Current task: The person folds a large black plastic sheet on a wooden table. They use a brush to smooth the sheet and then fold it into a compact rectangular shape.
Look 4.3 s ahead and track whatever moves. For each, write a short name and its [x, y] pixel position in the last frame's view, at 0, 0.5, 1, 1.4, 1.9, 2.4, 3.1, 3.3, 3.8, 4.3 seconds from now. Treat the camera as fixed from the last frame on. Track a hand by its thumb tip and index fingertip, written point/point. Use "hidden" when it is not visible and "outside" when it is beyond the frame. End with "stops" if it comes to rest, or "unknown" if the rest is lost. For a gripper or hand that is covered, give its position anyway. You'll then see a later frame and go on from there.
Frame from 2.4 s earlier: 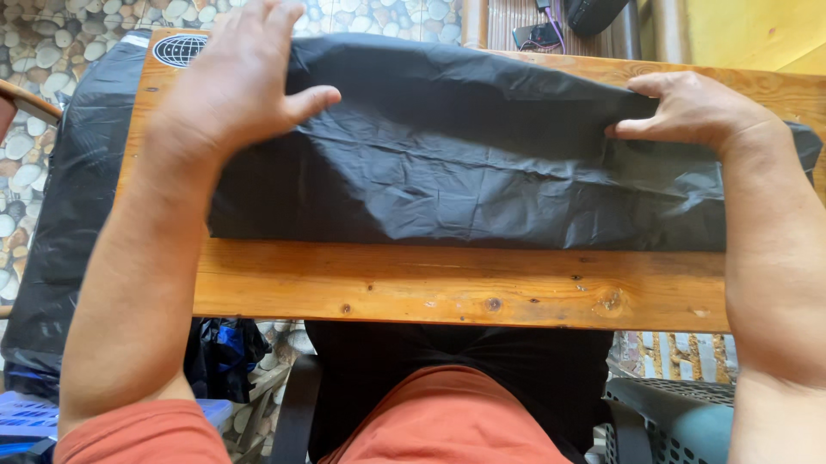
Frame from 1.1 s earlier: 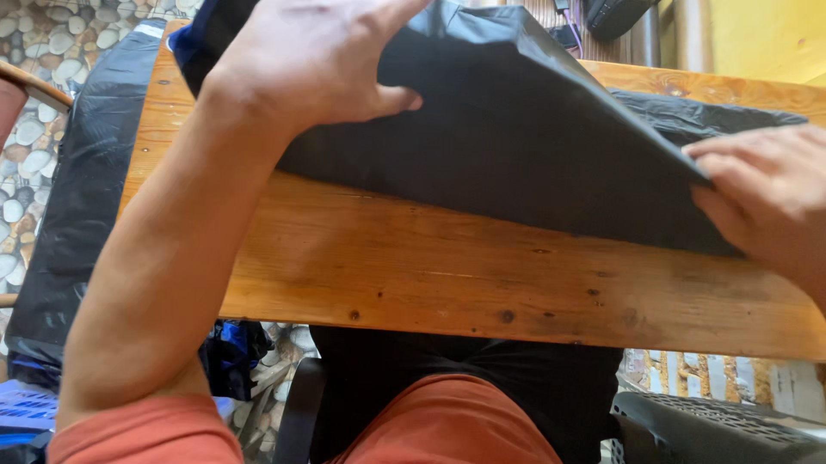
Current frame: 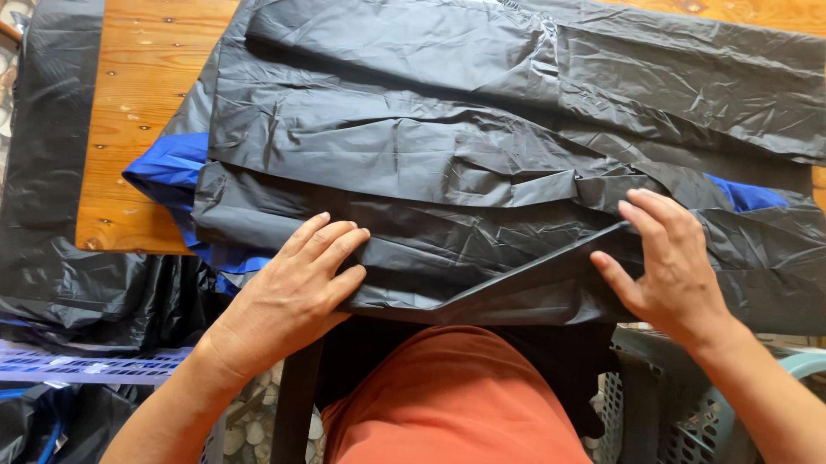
black plastic sheet with blue trim: [497, 161] [495, 161] [487, 163] [492, 159] [468, 146] [462, 150] [507, 148] [503, 142] [490, 140] [489, 137]
left hand: [341, 304]/[355, 279] [334, 289]/[315, 266] [268, 265]/[256, 252] [268, 241]/[259, 239] [259, 227]/[257, 232] [240, 225]/[238, 229] [270, 178]/[247, 189] [286, 162]/[265, 172] [285, 157]/[243, 173] [292, 132]/[254, 140]
right hand: [596, 263]/[616, 213] [621, 234]/[635, 227] [640, 226]/[663, 218] [688, 231]/[701, 221] [725, 241]/[725, 231] [725, 232]/[720, 218] [775, 185]/[779, 174] [770, 178]/[774, 169] [756, 159]/[778, 169] [739, 158]/[774, 170]

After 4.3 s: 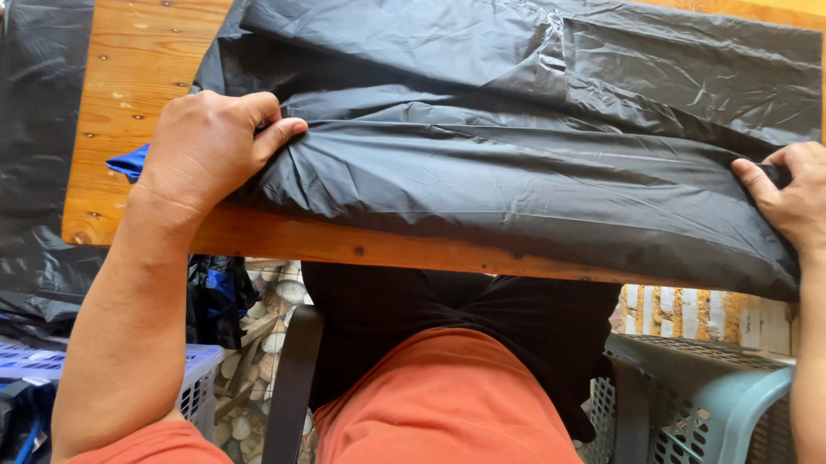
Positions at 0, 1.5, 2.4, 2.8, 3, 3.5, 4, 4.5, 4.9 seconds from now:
black plastic sheet with blue trim: [497, 135] [501, 135] [500, 144] [504, 147] [505, 146] [510, 143] [515, 130] [501, 144] [506, 145]
left hand: [301, 124]/[261, 132] [320, 107]/[280, 112] [318, 70]/[276, 64] [400, 182]/[388, 111] [342, 142]/[324, 81] [328, 137]/[315, 79] [325, 138]/[314, 64] [457, 177]/[447, 109] [354, 132]/[329, 61]
right hand: [737, 161]/[771, 173] [684, 132]/[705, 99] [400, 185]/[388, 136] [396, 187]/[387, 135] [397, 188]/[388, 136] [432, 191]/[432, 132] [468, 187]/[470, 133] stops

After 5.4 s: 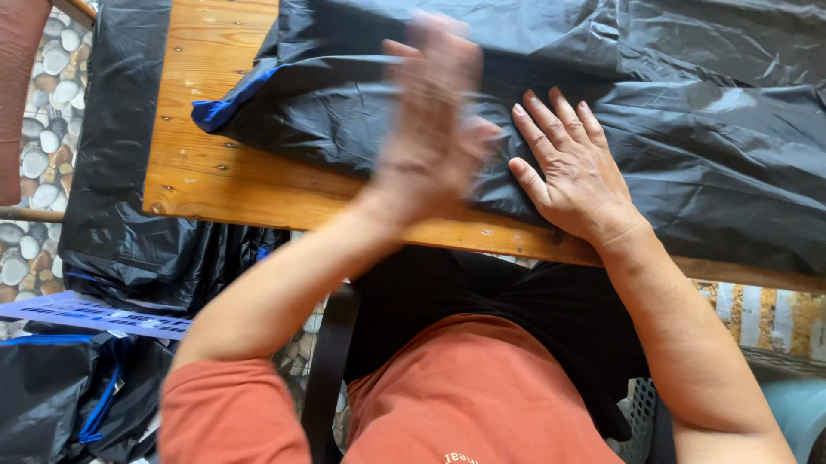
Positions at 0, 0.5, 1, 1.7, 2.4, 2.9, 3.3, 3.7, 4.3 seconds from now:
black plastic sheet with blue trim: [549, 126] [549, 128] [549, 123] [551, 109] [538, 111] [549, 105] [550, 102] [559, 95] [564, 104]
left hand: [486, 127]/[467, 56] [555, 171]/[529, 87] [441, 130]/[424, 64] [434, 132]/[419, 69] [433, 132]/[416, 70] [431, 130]/[414, 67] [429, 129]/[413, 68] [433, 126]/[415, 66] [431, 121]/[416, 66]
right hand: [513, 165]/[515, 112] [520, 167]/[516, 111] [515, 165]/[516, 112] [584, 174]/[615, 123] [782, 199]/outside [758, 136]/outside [722, 144]/[770, 113] [726, 135]/[792, 91] [505, 213]/[481, 169]

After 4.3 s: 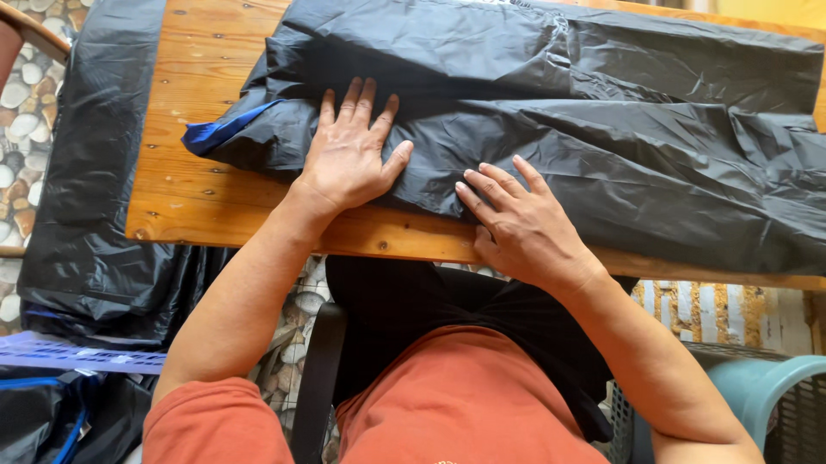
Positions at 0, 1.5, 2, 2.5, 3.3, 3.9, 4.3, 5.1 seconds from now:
black plastic sheet with blue trim: [529, 129] [538, 132] [536, 132] [530, 132] [530, 134] [529, 132] [525, 138] [498, 107]
left hand: [411, 146]/[395, 96] [389, 116]/[394, 113] [389, 120]/[393, 107] [389, 118]/[382, 113] [381, 113]/[382, 115] [386, 115]/[378, 118] [405, 136]/[391, 140] [420, 59]/[379, 96]
right hand: [483, 228]/[459, 188] [494, 233]/[475, 198] [480, 226]/[482, 208] [486, 232]/[479, 204] [537, 251]/[498, 197] [557, 194]/[537, 187] [586, 212]/[563, 191] [598, 112]/[581, 110]

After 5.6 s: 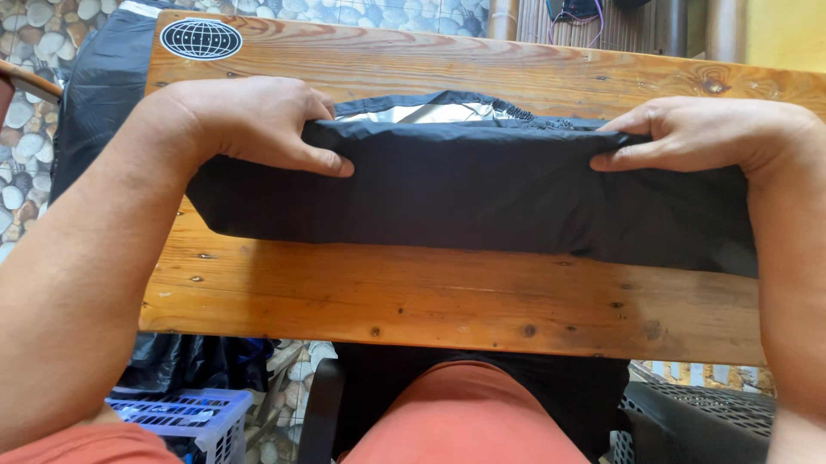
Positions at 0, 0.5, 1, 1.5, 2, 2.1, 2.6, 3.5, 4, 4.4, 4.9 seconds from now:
black plastic sheet with blue trim: [503, 187] [516, 182] [522, 177] [524, 179] [526, 186] [525, 186] [524, 182] [510, 187] [508, 185] [497, 187] [512, 190]
left hand: [351, 172]/[317, 165] [358, 151]/[300, 137] [351, 124]/[300, 134] [476, 143]/[468, 106] [493, 148]/[484, 117] [492, 148]/[483, 124] [496, 126]/[477, 116] [483, 128]/[434, 135] [483, 129]/[427, 139] [479, 125]/[425, 142] [484, 109]/[436, 122]
right hand: [599, 167]/[585, 152] [578, 151]/[571, 143] [568, 151]/[569, 124] [568, 150]/[564, 124] [567, 152]/[567, 132] [568, 152]/[569, 133] [574, 146]/[582, 134] [658, 154]/[697, 129] [773, 173]/[810, 126] [787, 147]/[815, 169] [777, 145]/[786, 161]

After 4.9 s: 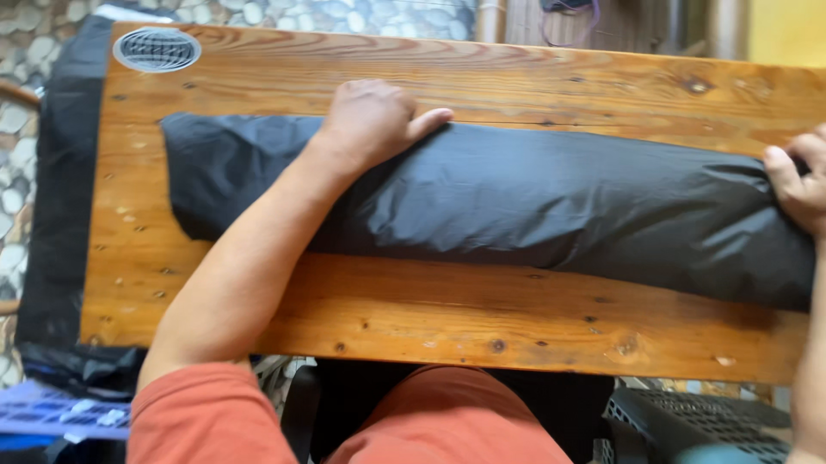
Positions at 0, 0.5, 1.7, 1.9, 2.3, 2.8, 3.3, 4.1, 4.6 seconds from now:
black plastic sheet with blue trim: [490, 196] [471, 196] [491, 199] stops
left hand: [450, 117]/[405, 129] [439, 117]/[395, 114] [311, 14]/[344, 20] [314, 15]/[343, 23] [321, 20]/[345, 29] [348, 31]/[360, 36] [353, 35]/[363, 41] [391, 71]/[395, 72] [422, 138]/[409, 127]
right hand: [769, 146]/[779, 163] [774, 154]/[787, 154] [616, 111]/[632, 72] [399, 201]/[415, 136] [569, 197]/[592, 144] [620, 196]/[642, 148] [554, 252]/[536, 228] [717, 195]/[757, 157] outside

